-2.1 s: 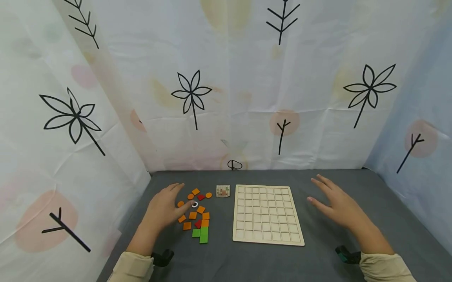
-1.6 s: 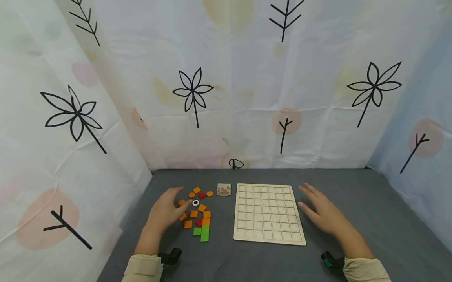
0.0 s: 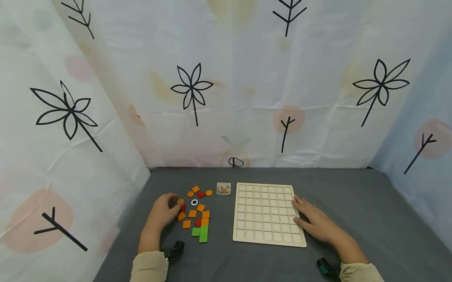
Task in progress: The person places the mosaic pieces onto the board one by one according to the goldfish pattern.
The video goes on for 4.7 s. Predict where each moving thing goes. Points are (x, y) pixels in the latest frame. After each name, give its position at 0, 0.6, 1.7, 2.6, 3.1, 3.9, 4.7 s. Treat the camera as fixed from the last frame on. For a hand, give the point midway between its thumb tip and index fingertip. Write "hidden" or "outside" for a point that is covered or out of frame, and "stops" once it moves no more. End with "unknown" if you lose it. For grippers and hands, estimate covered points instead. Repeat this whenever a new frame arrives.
orange round mosaic piece: (181, 201) (181, 202) (182, 202) (182, 201) (186, 198) (222, 187) (240, 198)
left hand: (179, 201) (181, 203) (180, 205) (182, 202) (184, 200) (222, 189) (241, 200)

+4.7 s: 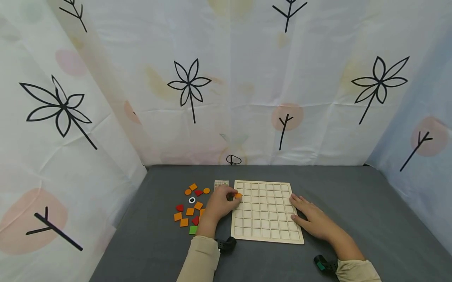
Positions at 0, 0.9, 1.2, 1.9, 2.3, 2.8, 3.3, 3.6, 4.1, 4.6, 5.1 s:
orange round mosaic piece: (188, 192) (188, 192) (188, 192) (188, 192) (188, 192) (188, 192) (188, 191) (188, 192) (188, 191) (188, 191) (209, 190)
left hand: (239, 198) (241, 199) (241, 199) (229, 192) (199, 186) (187, 190) (187, 192) (187, 192) (187, 193) (188, 191) (210, 190)

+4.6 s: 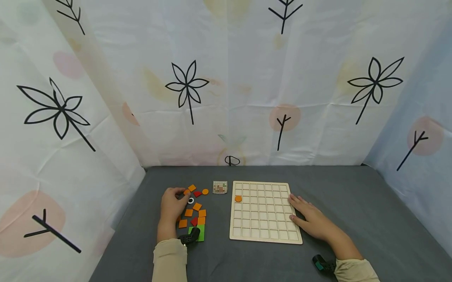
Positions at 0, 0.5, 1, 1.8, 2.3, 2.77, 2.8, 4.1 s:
orange round mosaic piece: (186, 192) (208, 191) (226, 201) (236, 211) stops
left hand: (186, 192) (209, 191) (227, 203) (237, 213) (238, 215) (238, 216) (238, 216) (205, 190)

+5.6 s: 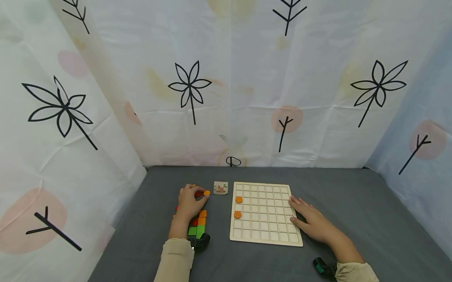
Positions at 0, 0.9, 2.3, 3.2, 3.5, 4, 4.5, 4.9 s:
orange round mosaic piece: (207, 193) (207, 192) (237, 202) (242, 216) (243, 219) (244, 222) stops
left hand: (206, 195) (207, 194) (236, 204) (242, 219) (243, 221) stops

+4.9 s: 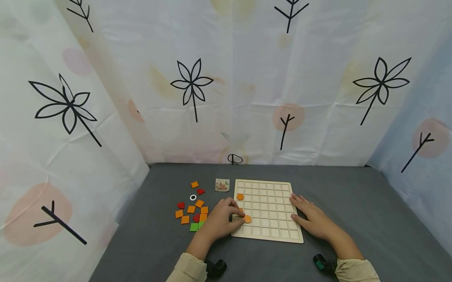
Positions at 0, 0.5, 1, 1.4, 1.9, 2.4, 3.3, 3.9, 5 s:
left hand: (244, 220) (245, 220) (245, 221) (243, 219) (241, 217) (214, 200) (178, 207) (179, 208) (184, 203)

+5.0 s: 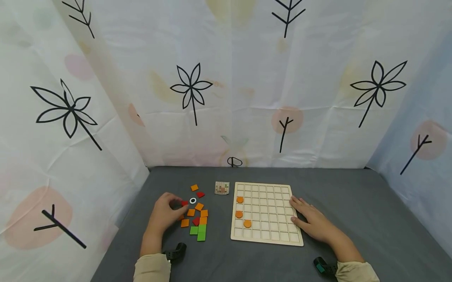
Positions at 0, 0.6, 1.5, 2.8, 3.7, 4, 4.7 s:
red quarter-circle mosaic piece: (184, 203) (223, 205) (255, 224) stops
left hand: (184, 206) (223, 209) (255, 228) (256, 226) (234, 210) (212, 200) (190, 200)

